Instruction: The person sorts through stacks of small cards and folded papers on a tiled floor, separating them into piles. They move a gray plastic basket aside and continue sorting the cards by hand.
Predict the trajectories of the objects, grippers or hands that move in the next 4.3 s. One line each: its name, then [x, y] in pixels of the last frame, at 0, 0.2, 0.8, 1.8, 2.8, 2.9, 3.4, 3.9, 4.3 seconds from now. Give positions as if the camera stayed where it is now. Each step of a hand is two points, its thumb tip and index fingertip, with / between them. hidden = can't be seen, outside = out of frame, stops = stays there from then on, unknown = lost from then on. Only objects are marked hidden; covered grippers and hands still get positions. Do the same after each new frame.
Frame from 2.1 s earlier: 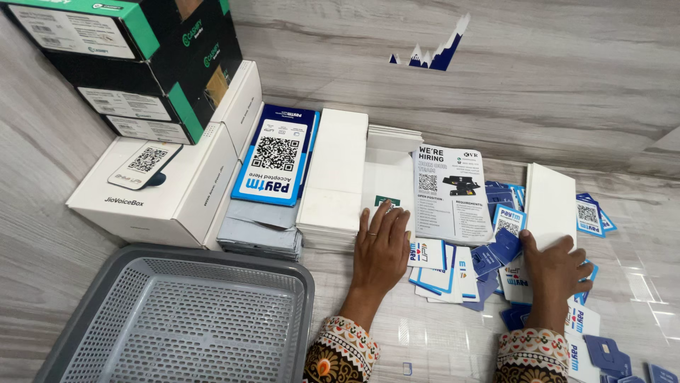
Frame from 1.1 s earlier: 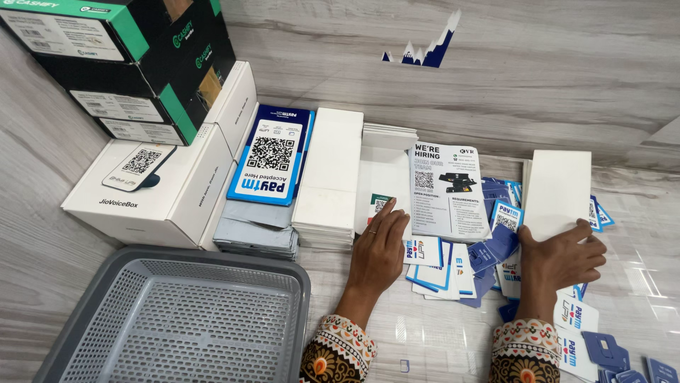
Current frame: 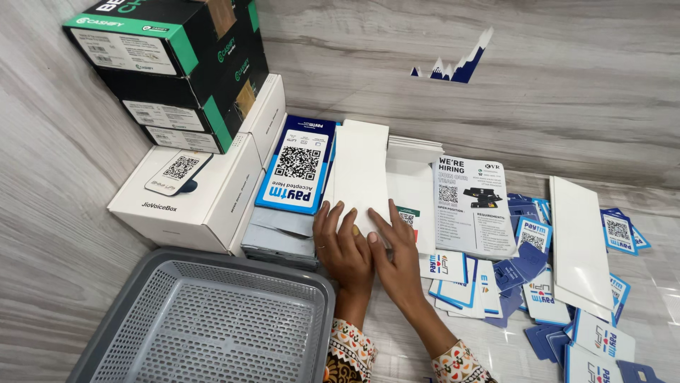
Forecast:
pair of long white card sheets: [580, 243] [580, 243] [580, 243] [580, 243] [580, 243] [580, 243] [582, 235] [607, 193] [414, 180]
left hand: [357, 223]/[353, 211] [352, 221]/[348, 210] [351, 212]/[340, 202] [363, 214]/[353, 207] [349, 208]/[344, 197] [367, 220]/[358, 202] [446, 258]/[446, 244] [441, 259]/[447, 243] [399, 257]/[391, 223]
right hand: [371, 235]/[369, 212] [376, 240]/[370, 212] [374, 253]/[371, 234] [380, 252]/[378, 237] [397, 234]/[400, 207] [427, 221]/[444, 199] [550, 260]/[595, 264] [580, 230]/[601, 231] [459, 210]/[415, 203]

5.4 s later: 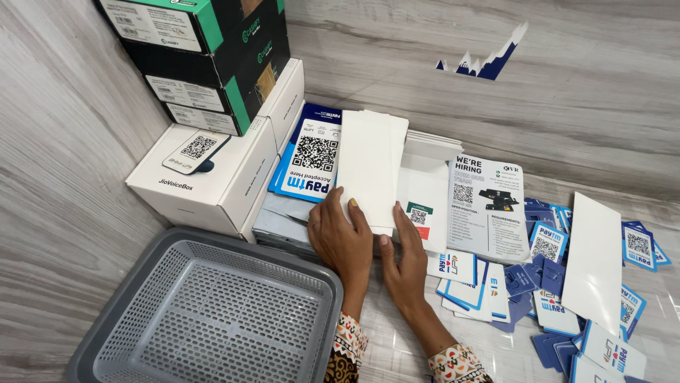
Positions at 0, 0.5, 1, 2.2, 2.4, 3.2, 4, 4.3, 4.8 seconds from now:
long white card sheet: [594, 261] [594, 261] [594, 261] [478, 175] [400, 188] [375, 183] [373, 168] stops
left hand: [353, 201]/[339, 190] [360, 200]/[345, 187] [388, 217]/[360, 189] [390, 236]/[380, 205] [373, 242]/[365, 204] [340, 222]/[346, 202] [392, 231]/[377, 202] [463, 270]/[457, 253] [502, 326]/[493, 278]
right hand: [383, 237]/[397, 208] [380, 235]/[393, 218] [423, 226]/[442, 201] [517, 209]/[465, 187] [449, 201]/[419, 194] [374, 241]/[379, 212] [414, 224]/[421, 199] [493, 240]/[493, 228] [560, 240]/[573, 222]

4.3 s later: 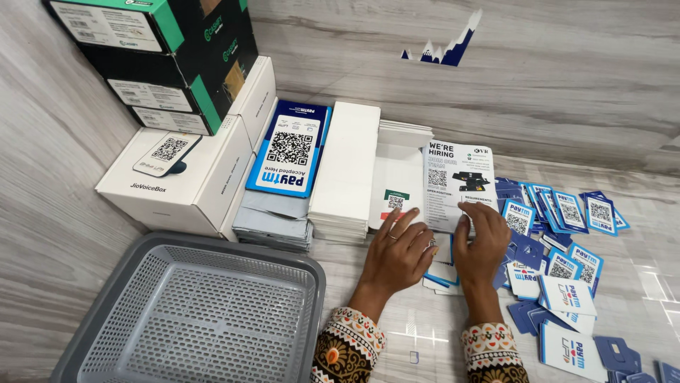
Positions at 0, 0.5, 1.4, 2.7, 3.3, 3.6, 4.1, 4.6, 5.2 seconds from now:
loose pile of small blue and white Paytm cards: [534, 266] [534, 266] [540, 271] [546, 314] [527, 311] [525, 308] [518, 299] [500, 295] [503, 295]
left hand: [436, 248]/[429, 232] [475, 297]/[464, 253] [474, 300]/[461, 257] [472, 321]/[461, 254] [473, 322]/[468, 258] [471, 317]/[468, 259] [478, 311]/[465, 258] [475, 304]/[458, 253] [471, 305]/[456, 252]
right hand: [462, 217]/[461, 205] [525, 213]/[536, 195] [514, 221]/[503, 208] [646, 359]/[678, 357] [577, 318]/[600, 316] [547, 320]/[592, 305] [462, 375]/[503, 321] [561, 260]/[590, 243] [563, 221]/[563, 210]

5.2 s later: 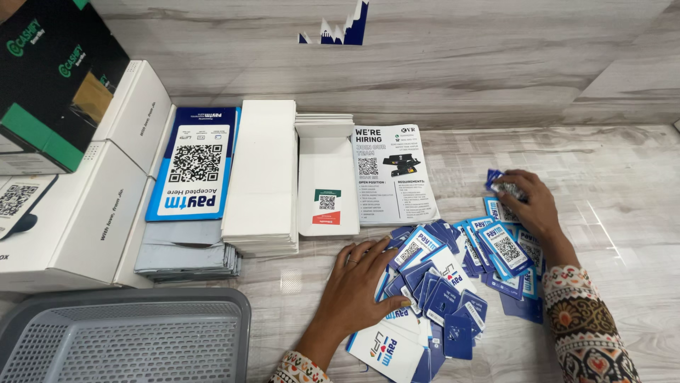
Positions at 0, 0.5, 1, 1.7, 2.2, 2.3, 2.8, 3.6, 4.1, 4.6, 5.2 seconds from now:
gray plastic basket: [108, 367] [108, 367] [108, 367] [108, 367] [108, 367] [108, 367] [108, 367] [517, 180] [503, 185] [494, 183] [494, 183]
loose pile of small blue and white Paytm cards: [446, 285] [435, 297] [415, 313] [389, 305] [369, 309] [365, 310] [372, 313] [372, 313] [372, 313] [372, 313] [369, 321]
left hand: [412, 307]/[392, 250] [403, 302]/[392, 253] [389, 284]/[385, 248] [428, 382]/[437, 345] [416, 351]/[406, 313] [410, 346]/[397, 307] [411, 344]/[398, 305] [413, 340]/[401, 306] [469, 299]/[446, 250] [455, 314]/[438, 262] [397, 301]/[387, 263]
right hand: [499, 195]/[499, 182] [450, 249]/[449, 228] [435, 256]/[430, 242] [412, 259]/[414, 247] [394, 262]/[400, 247] [395, 257]/[406, 234] [244, 370]/[239, 368] [532, 251]/[540, 252] [525, 253]/[533, 245] [519, 253]/[546, 233] [401, 293]/[412, 254]

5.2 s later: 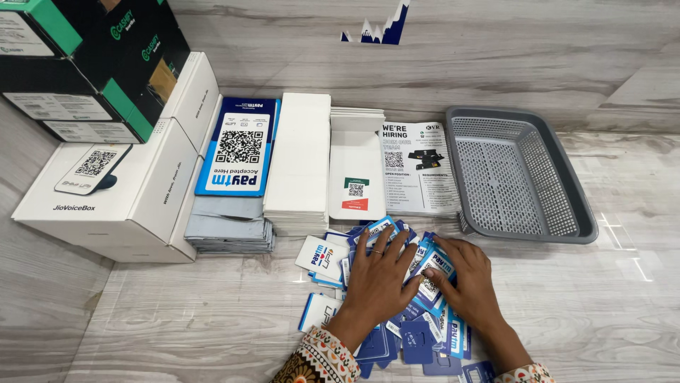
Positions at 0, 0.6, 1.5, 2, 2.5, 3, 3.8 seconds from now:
small bunch of Paytm QR cards: [432, 279] [435, 249] [476, 215] [474, 158] [469, 157] [463, 151] [464, 153]
left hand: [421, 278]/[412, 244] [411, 253]/[412, 244] [408, 251]/[398, 220] [410, 255]/[402, 224] [411, 255]/[403, 227] [410, 257]/[400, 226] [399, 254]/[393, 231]
right hand: [424, 271]/[435, 237] [437, 248]/[456, 223] [476, 228]/[487, 214] [483, 163]/[484, 153] [467, 175]/[471, 154] [457, 165]/[467, 139] [417, 256]/[434, 231]

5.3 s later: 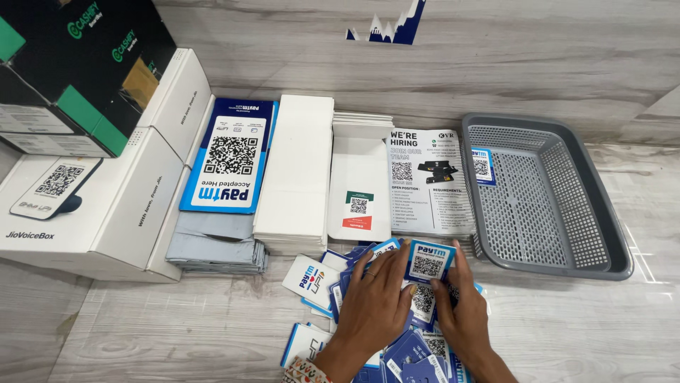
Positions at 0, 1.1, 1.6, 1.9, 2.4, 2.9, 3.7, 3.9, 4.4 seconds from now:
small Paytm QR card: [429, 263] [487, 166] [482, 163] [486, 169] stops
small white Paytm UPI cards: hidden hidden hidden hidden hidden [430, 270] [431, 271] [424, 266] [420, 246]
left hand: [413, 286]/[404, 243] [412, 287]/[408, 250] [411, 284]/[409, 252] [405, 280]/[398, 246] [413, 285]/[399, 247] [415, 284]/[404, 247] [408, 281]/[408, 257] [401, 270]/[399, 256] [400, 269]/[395, 252]
right hand: [439, 282]/[464, 247] [483, 185]/[489, 160] [484, 175]/[496, 150] [436, 273]/[443, 240] [422, 286]/[427, 238] [425, 275]/[425, 249] [443, 266]/[453, 240] [430, 274]/[440, 242] [433, 266]/[441, 245]

